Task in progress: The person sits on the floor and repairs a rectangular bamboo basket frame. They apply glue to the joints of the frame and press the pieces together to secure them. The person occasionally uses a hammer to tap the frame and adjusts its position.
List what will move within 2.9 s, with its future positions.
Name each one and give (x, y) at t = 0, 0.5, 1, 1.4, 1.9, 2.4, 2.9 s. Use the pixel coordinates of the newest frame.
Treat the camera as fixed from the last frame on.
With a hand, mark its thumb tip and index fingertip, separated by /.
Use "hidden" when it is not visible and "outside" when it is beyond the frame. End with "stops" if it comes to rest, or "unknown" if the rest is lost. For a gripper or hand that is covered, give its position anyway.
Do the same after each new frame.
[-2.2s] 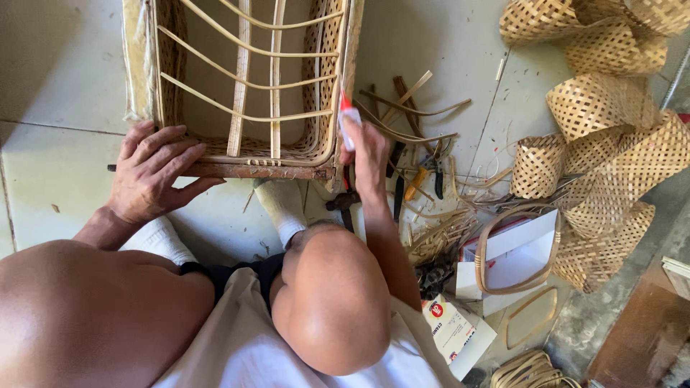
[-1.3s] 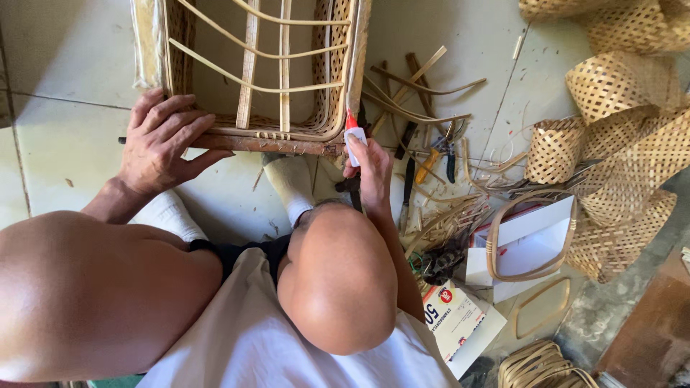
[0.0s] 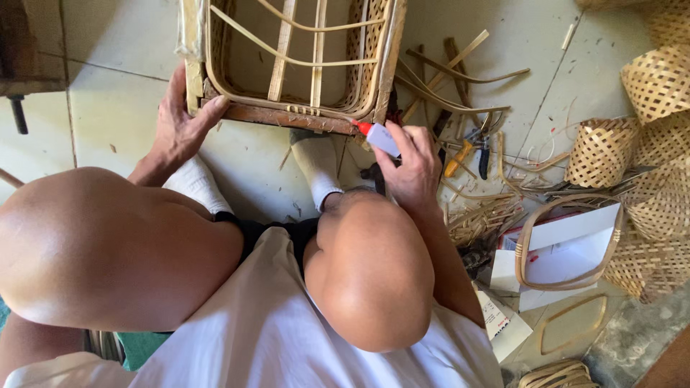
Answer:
small white glue bottle with red nozzle: (381, 138) (380, 136) (367, 132) (354, 127) (326, 119) (306, 115) (278, 114)
left hand: (224, 101)/(199, 61) (228, 105)/(199, 63) (235, 113)/(197, 61) (241, 120)/(194, 64) (239, 123)/(202, 64) (232, 123)/(196, 60) (230, 124)/(190, 57)
right hand: (375, 147)/(389, 123) (380, 144)/(387, 123) (368, 138)/(372, 118) (356, 134)/(359, 113) (325, 126)/(327, 103) (305, 124)/(309, 106) (277, 121)/(284, 105)

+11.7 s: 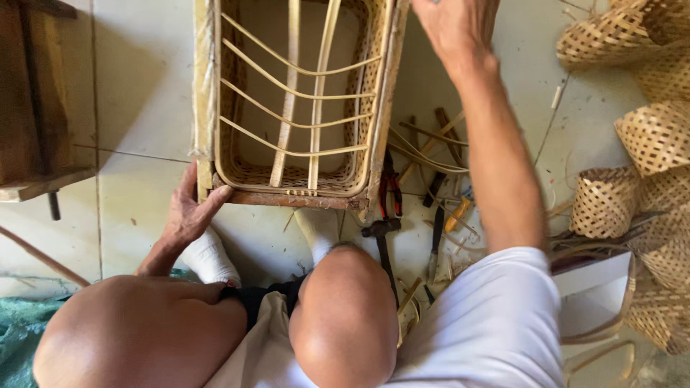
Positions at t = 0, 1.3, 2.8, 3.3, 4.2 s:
small white glue bottle with red nozzle: hidden (416, 30) (387, 110) (384, 141) (374, 183)
rectangular bamboo basket in wooden frame: (299, 95) (295, 99) (288, 106) (286, 109) (286, 127)
right hand: outside/(434, 2) (406, 41)/(420, 42) (391, 112)/(386, 123) (387, 144)/(381, 148) (378, 186)/(373, 193)

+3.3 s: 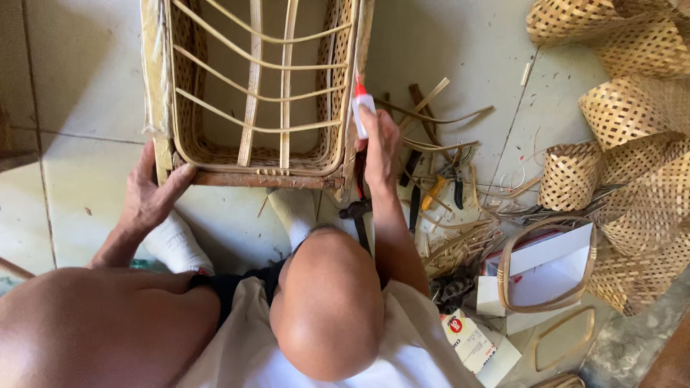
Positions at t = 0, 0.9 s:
small white glue bottle with red nozzle: (363, 110) (355, 155)
rectangular bamboo basket in wooden frame: (259, 78) (260, 97)
right hand: (367, 112)/(360, 118) (359, 157)/(354, 166)

